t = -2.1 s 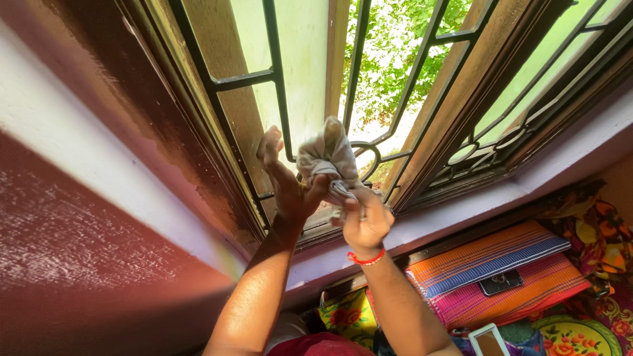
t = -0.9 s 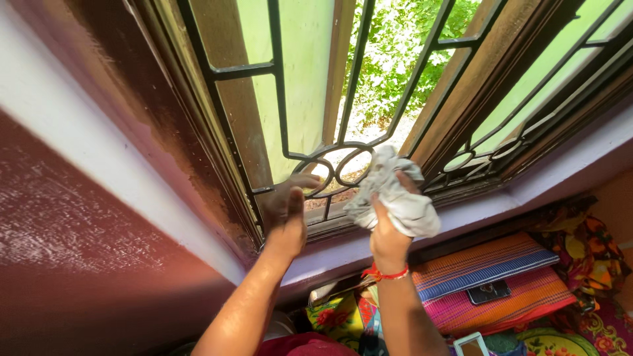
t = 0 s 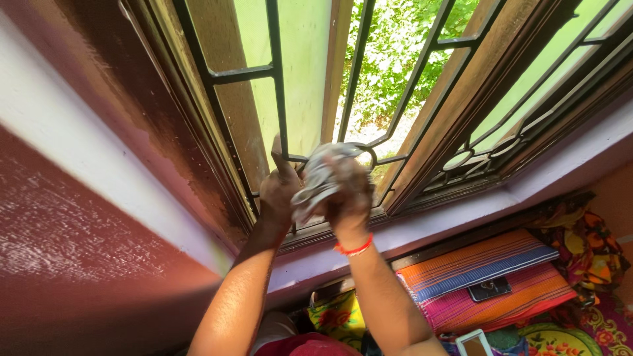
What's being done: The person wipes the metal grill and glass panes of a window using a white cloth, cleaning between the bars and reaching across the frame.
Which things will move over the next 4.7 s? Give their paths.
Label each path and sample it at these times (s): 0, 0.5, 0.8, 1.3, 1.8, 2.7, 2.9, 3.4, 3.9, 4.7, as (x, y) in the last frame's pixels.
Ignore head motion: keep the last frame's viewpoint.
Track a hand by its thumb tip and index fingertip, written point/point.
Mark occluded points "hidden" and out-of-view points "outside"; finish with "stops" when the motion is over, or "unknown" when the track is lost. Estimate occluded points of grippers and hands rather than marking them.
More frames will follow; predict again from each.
white cloth: (322, 178) (322, 176) (338, 169) (363, 162) (345, 182) (369, 178) (372, 181) (366, 178) (352, 176) (360, 172)
left hand: (318, 175)/(270, 140) (325, 188)/(306, 161) (327, 183)/(304, 161) (325, 190)/(305, 169) (326, 195)/(304, 170) (333, 197)/(308, 171) (334, 196)/(309, 170) (335, 200)/(309, 170) (335, 205)/(315, 164) (333, 204)/(311, 160)
right hand: (311, 180)/(332, 155) (316, 173)/(327, 153) (333, 168)/(349, 152) (349, 157)/(376, 144) (357, 167)/(358, 149) (359, 164)/(377, 139) (358, 165)/(381, 136) (357, 174)/(373, 143) (342, 168)/(356, 144) (358, 153)/(369, 136)

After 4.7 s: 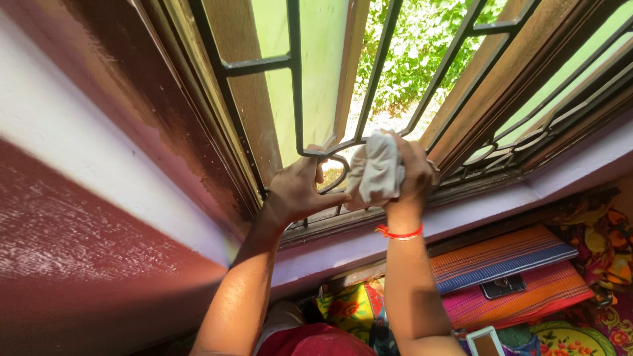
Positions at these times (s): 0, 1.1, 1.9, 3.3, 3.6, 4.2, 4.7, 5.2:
white cloth: (377, 169) (339, 188) (350, 182) (349, 187) (351, 188) (352, 185) (338, 191) (349, 191)
left hand: (348, 202)/(325, 156) (332, 199)/(327, 145) (333, 190)/(328, 143) (331, 177)/(329, 143) (326, 178)/(328, 142) (338, 181)/(333, 137) (337, 182)/(338, 131) (338, 183)/(333, 128)
right hand: (375, 149)/(387, 131) (335, 176)/(355, 155) (359, 163)/(369, 157) (367, 166)/(374, 170) (351, 168)/(360, 169) (346, 165)/(354, 155) (331, 178)/(345, 159) (340, 180)/(360, 158)

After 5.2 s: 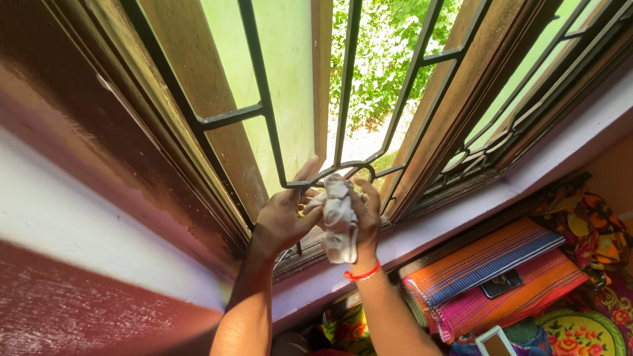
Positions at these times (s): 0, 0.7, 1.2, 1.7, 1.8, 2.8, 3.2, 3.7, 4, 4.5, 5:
white cloth: (338, 216) (329, 217) (338, 210) (334, 216) (339, 215) (340, 205) (346, 204) (335, 205) (350, 200) (339, 204) (346, 206)
left hand: (326, 210)/(313, 157) (325, 216)/(307, 160) (323, 214)/(308, 164) (321, 214)/(308, 164) (322, 214)/(309, 164) (326, 215)/(312, 175) (319, 216)/(309, 179) (324, 214)/(307, 190) (316, 219)/(306, 195) (323, 216)/(306, 191) (327, 215)/(307, 183)
right hand: (328, 205)/(344, 183) (316, 200)/(330, 186) (321, 192)/(331, 184) (321, 194)/(335, 190) (324, 199)/(340, 193) (330, 195)/(336, 184) (342, 183)/(351, 178) (333, 188)/(344, 183) (341, 183)/(359, 177) (333, 189)/(348, 184) (335, 187)/(358, 176)

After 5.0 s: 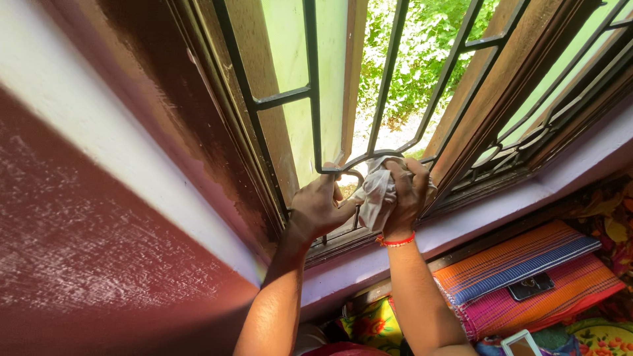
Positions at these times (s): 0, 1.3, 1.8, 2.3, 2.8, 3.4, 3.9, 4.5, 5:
white cloth: (378, 193) (382, 190) (377, 204) (364, 212) (369, 206) (358, 212) (357, 208) stops
right hand: (367, 174)/(391, 163) (379, 167)/(390, 160) (358, 190)/(364, 176) (355, 190)/(366, 168) (360, 197)/(369, 178) (350, 195)/(362, 168) (352, 190)/(363, 167) stops

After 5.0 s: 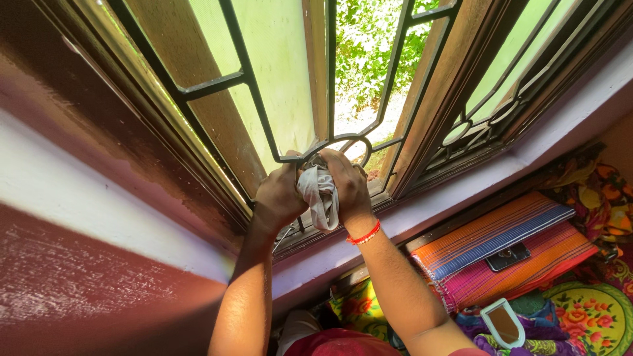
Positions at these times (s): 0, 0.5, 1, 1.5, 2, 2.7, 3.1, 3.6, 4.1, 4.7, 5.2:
white cloth: (318, 194) (319, 194) (322, 197) (345, 178) (338, 189) (329, 191) (331, 189) (333, 188) (333, 191) (332, 199) (330, 188)
right hand: (312, 177)/(323, 151) (313, 179)/(323, 153) (310, 183)/(326, 155) (339, 155)/(346, 140) (329, 175)/(342, 156) (324, 178)/(334, 152) (322, 175)/(332, 157) (323, 172)/(333, 158) (318, 179)/(333, 158) (323, 183)/(334, 167) (323, 176)/(333, 160)

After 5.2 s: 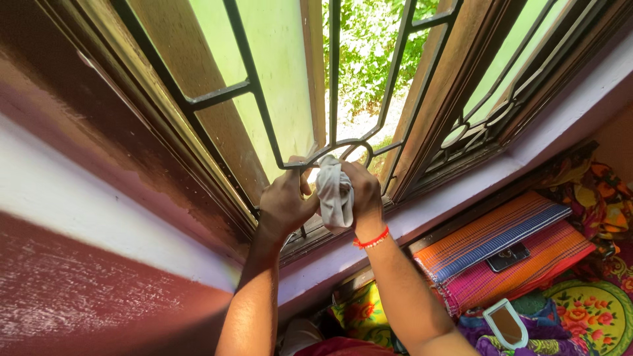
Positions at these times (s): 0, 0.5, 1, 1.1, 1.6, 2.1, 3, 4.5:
white cloth: (333, 192) (340, 194) (335, 202) (334, 202) (339, 194) (341, 195) (347, 208) (340, 190)
left hand: (328, 190)/(309, 163) (332, 196)/(310, 165) (326, 194)/(304, 164) (324, 195)/(305, 164) (322, 185)/(303, 161) (320, 187)/(299, 162) (319, 190)/(303, 163) (307, 180)/(293, 168)
right hand: (326, 180)/(335, 164) (337, 178)/(340, 160) (332, 195)/(340, 173) (328, 194)/(339, 171) (327, 181)/(334, 162) (326, 186)/(334, 159) (338, 198)/(341, 174) (331, 178)/(333, 161)

